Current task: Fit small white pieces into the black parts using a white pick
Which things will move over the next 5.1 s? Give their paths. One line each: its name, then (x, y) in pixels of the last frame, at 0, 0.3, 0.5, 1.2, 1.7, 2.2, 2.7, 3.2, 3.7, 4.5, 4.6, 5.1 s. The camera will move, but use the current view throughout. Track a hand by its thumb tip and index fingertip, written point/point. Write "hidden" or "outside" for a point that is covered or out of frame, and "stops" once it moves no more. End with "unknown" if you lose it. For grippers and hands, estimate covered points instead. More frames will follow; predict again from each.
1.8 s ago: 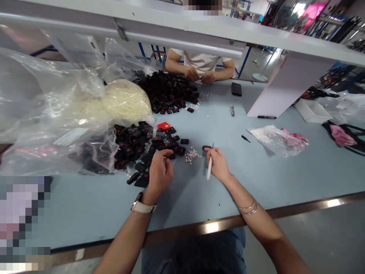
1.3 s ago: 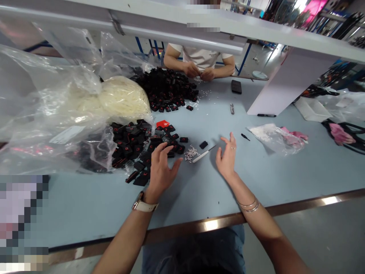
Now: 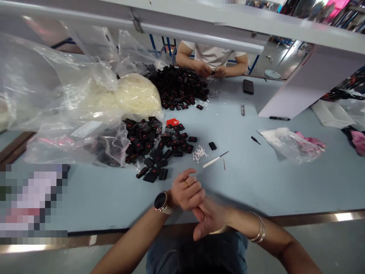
white pick with metal tip: (214, 161) (214, 161) (214, 161) (214, 161) (214, 161) (212, 162) (211, 160) (211, 161) (224, 161) (218, 155) (220, 156) (219, 163)
small black plastic part: (213, 146) (213, 146) (213, 146) (213, 146) (213, 146) (213, 146) (213, 146) (213, 146) (213, 146) (213, 148) (214, 149) (201, 157)
left hand: (203, 196)/(203, 195) (163, 154)/(166, 161) (162, 147)/(171, 142) (191, 157)/(182, 139) (184, 156)/(189, 145) (179, 152)/(180, 143) (160, 152)/(133, 143) (192, 158)/(188, 145) (184, 154)/(182, 141) (167, 148)/(167, 135) (168, 148)/(167, 136) (194, 160)/(194, 153)
right hand: (185, 248)/(177, 208) (216, 220)/(176, 199) (228, 161)/(197, 153) (230, 150)/(207, 143) (217, 156)/(221, 144) (219, 162)/(208, 158) (218, 158)/(210, 152) (218, 156)/(215, 155) (221, 153)/(220, 151) (214, 154)/(213, 150) (215, 154)/(216, 150) (207, 161)/(215, 157)

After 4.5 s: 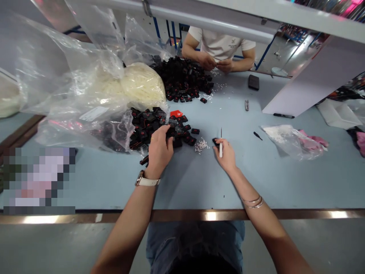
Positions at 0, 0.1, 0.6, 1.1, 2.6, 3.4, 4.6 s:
white pick with metal tip: (221, 147) (222, 147) (222, 152) (219, 156) (225, 163) stops
small black plastic part: (216, 142) (217, 142) (203, 148) (201, 153) (198, 153) stops
left hand: (171, 138)/(171, 126) (171, 138)/(171, 126) (196, 151)/(197, 144) (201, 156)/(199, 152) (194, 156)/(199, 148) stops
right hand: (216, 148)/(215, 144) (217, 147)/(218, 144) (209, 153)/(217, 149) (203, 158)/(214, 154) (207, 156)/(213, 161) (206, 158)/(214, 163) (206, 158)/(214, 164)

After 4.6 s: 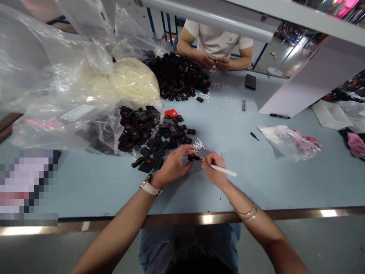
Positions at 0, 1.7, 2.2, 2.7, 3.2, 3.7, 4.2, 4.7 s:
white pick with metal tip: (221, 169) (225, 155) (223, 152) (212, 151) (211, 151) (208, 148) (208, 151) hidden
small black plastic part: (193, 158) (214, 144) (203, 137) stops
left hand: (190, 161)/(195, 150) (181, 145)/(179, 137) (174, 140)/(169, 127) (186, 146)/(183, 135) (186, 146)/(185, 138) (202, 160)/(204, 150) (189, 154)/(192, 145) (200, 164)/(208, 157)
right hand: (202, 160)/(210, 166) (217, 148)/(221, 150) (216, 148)/(220, 145) (219, 152)/(211, 146) (220, 152)/(213, 143) (220, 149)/(217, 140) (209, 155)/(202, 155) (209, 154)/(202, 152)

